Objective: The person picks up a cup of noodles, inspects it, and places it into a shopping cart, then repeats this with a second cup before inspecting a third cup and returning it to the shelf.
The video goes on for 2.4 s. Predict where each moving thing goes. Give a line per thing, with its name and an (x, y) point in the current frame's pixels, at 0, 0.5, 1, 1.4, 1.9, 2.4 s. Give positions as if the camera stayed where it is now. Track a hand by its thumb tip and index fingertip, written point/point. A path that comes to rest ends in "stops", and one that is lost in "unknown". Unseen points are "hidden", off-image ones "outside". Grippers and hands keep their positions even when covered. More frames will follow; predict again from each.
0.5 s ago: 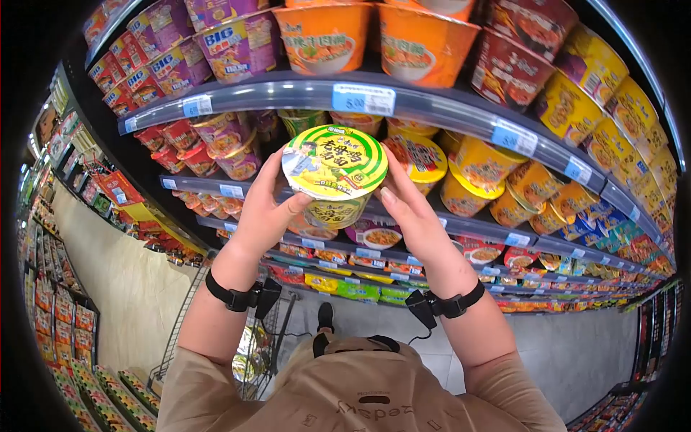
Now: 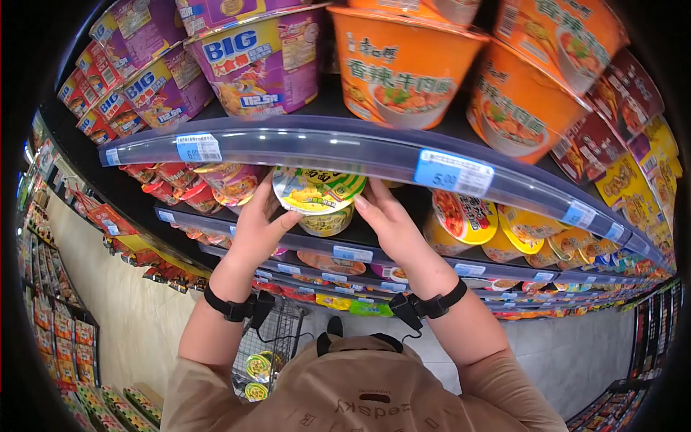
left hand: (301, 213)/(282, 165) (307, 217)/(294, 175) (295, 220)/(287, 188) (253, 321)/(234, 297) (252, 431)/(236, 422) outside
right hand: (357, 200)/(356, 163) (345, 203)/(350, 175) (337, 206)/(344, 173) (398, 283)/(386, 271) (384, 360)/(374, 356) (334, 373)/(328, 371)

